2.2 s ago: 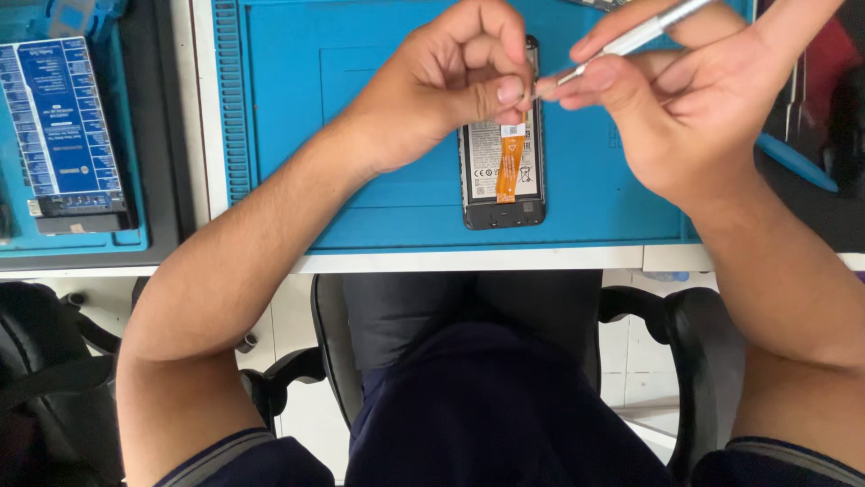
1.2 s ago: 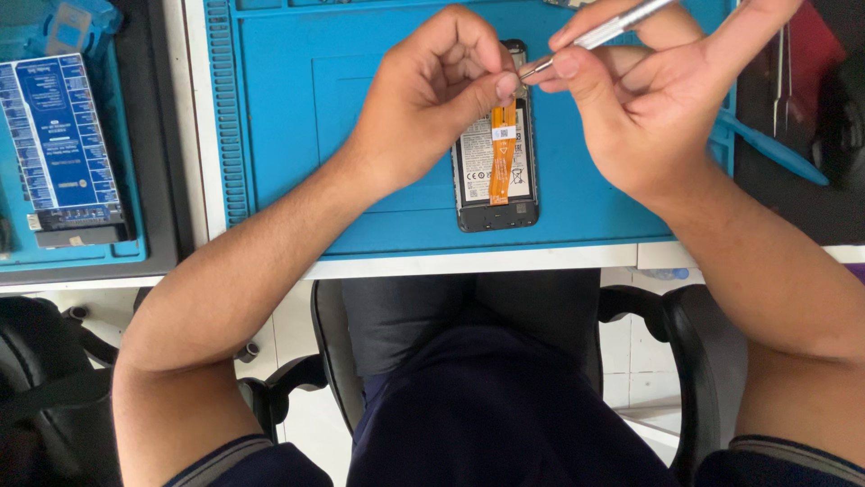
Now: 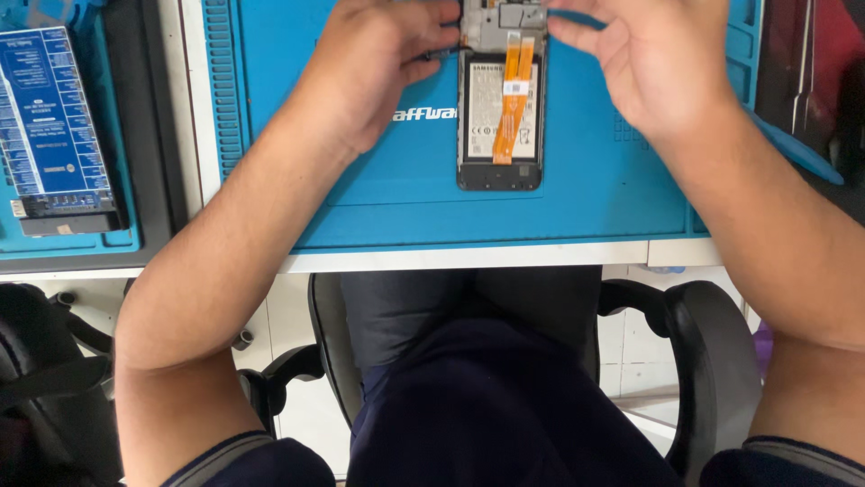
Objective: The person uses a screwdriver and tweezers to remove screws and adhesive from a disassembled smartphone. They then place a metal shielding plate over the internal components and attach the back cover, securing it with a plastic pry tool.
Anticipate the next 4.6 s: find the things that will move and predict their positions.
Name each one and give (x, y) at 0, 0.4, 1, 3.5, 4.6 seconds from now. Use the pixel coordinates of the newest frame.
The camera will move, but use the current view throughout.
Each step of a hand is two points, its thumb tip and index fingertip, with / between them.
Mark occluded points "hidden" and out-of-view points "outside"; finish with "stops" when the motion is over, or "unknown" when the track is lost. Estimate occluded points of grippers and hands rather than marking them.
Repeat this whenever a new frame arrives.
silver screwdriver with red cap: hidden (560, 26) (548, 94) (502, 155) (689, 22)
left hand: (439, 27)/outside (441, 41)/(454, 27) (476, 179)/(491, 11) unknown

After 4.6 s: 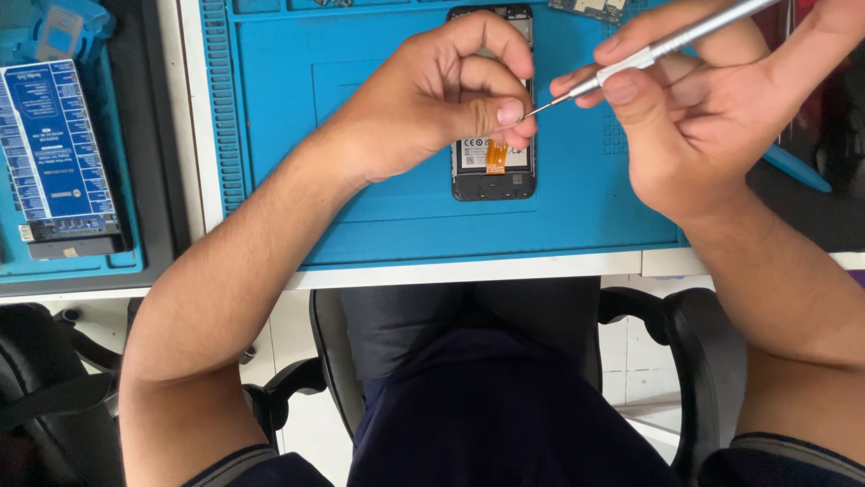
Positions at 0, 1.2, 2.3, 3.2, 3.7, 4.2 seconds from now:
silver screwdriver with red cap: (662, 47) (546, 154) hidden (529, 160) (632, 66) (627, 71)
left hand: (518, 112)/(522, 79) (495, 65)/(494, 63) (490, 83)/(494, 49) (496, 133)/(510, 89) (508, 146)/(523, 100) (507, 141)/(519, 100)
right hand: (619, 61)/outside (532, 174)/(544, 100) (524, 197)/(503, 186) (521, 181)/(517, 131) (587, 86)/outside (582, 89)/outside

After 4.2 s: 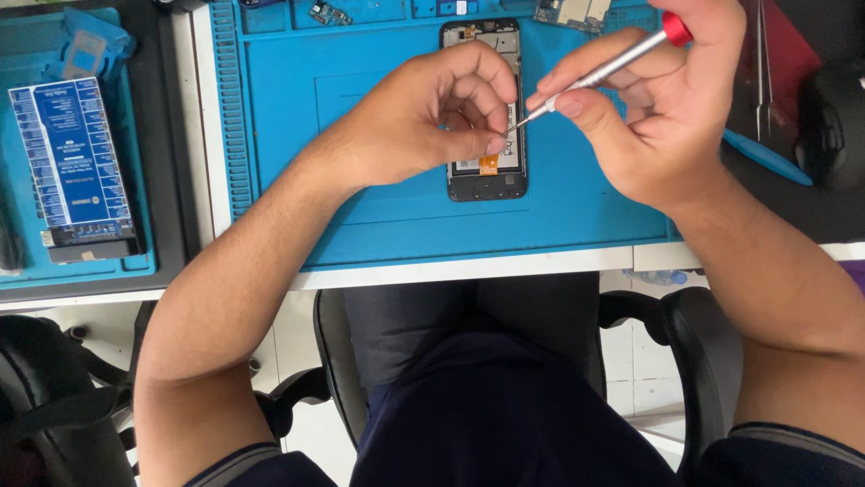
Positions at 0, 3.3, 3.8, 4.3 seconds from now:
silver screwdriver with red cap: (601, 73) (594, 233) (566, 121) (539, 15)
left hand: (497, 144)/(506, 105) (387, 17)/(398, 6) (407, 1)/outside (475, 87)/(465, 55)
right hand: (563, 91)/outside (564, 263)/(543, 265) outside/(709, 486) outside

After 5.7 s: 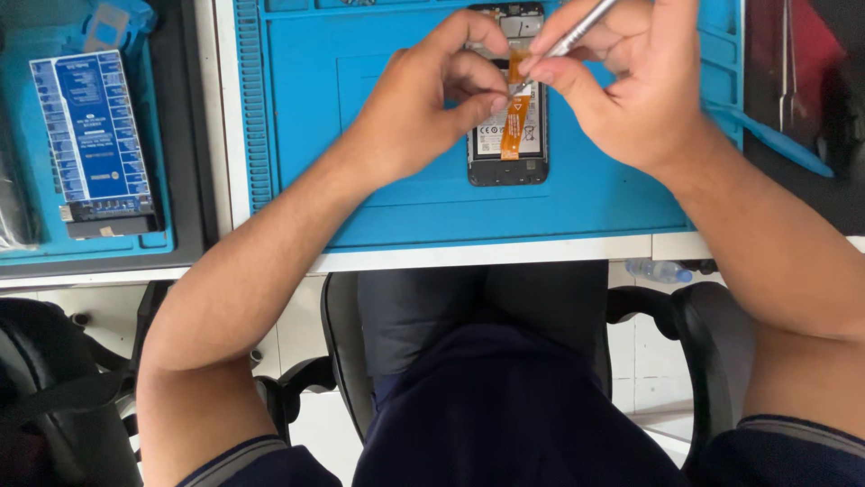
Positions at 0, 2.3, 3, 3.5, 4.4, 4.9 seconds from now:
silver screwdriver with red cap: (578, 30) (498, 142) (498, 132) (514, 116) (510, 114) (611, 5)
right hand: (551, 62)/outside (499, 156)/(476, 133) (483, 161)/(474, 111) (487, 140)/(491, 92) (483, 141)/(493, 75) (588, 22)/outside

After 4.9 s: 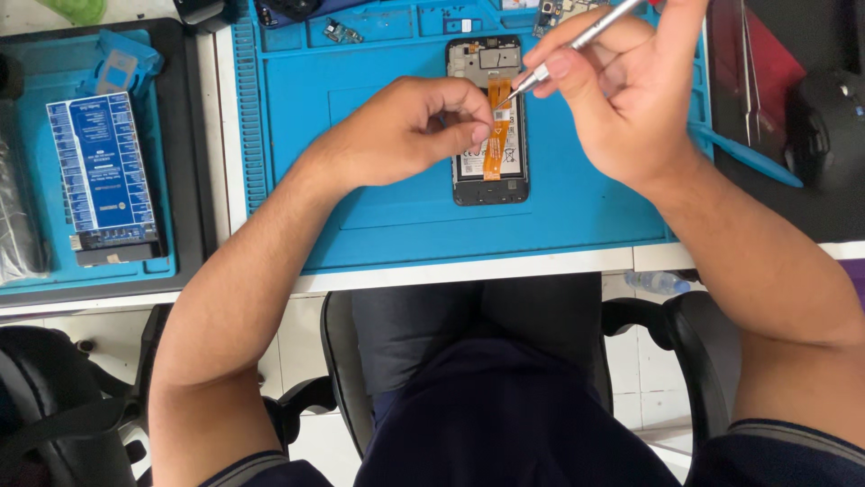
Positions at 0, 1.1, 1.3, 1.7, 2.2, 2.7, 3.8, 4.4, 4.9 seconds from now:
silver screwdriver with red cap: (588, 37) (570, 60) (570, 63) (571, 64) (560, 73) (553, 80) (586, 56) (588, 62) (578, 64)
left hand: (484, 136)/(488, 132) (488, 134)/(484, 123) (483, 135)/(479, 123) (483, 135)/(479, 123) (478, 151)/(476, 136) (478, 146)/(475, 133) (487, 100)/(482, 130) (487, 99)/(487, 133) (506, 138)/(513, 131)
right hand: (567, 53)/outside (550, 73)/outside (550, 75)/outside (561, 73)/outside (539, 92)/(606, 5) (526, 98)/(577, 24) (569, 65)/outside (565, 78)/outside (556, 90)/(604, 13)

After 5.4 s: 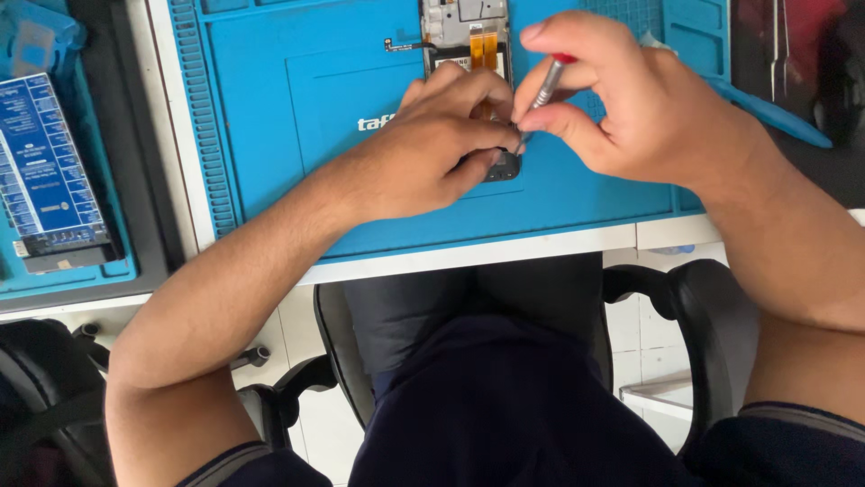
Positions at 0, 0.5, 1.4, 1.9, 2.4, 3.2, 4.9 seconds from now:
silver screwdriver with red cap: (546, 89) (542, 108) (550, 127) (543, 134) (537, 136) (527, 148) (548, 131)
left hand: (494, 163)/(519, 156) (493, 167)/(522, 157) (361, 24)/(379, 12) (372, 32)/(380, 15) stops
right hand: (531, 117)/(546, 36) (523, 138)/(526, 70) (544, 141)/(547, 115) (523, 156)/(533, 115) (521, 166)/(519, 116) (515, 176)/(513, 136) (504, 161)/(529, 102)

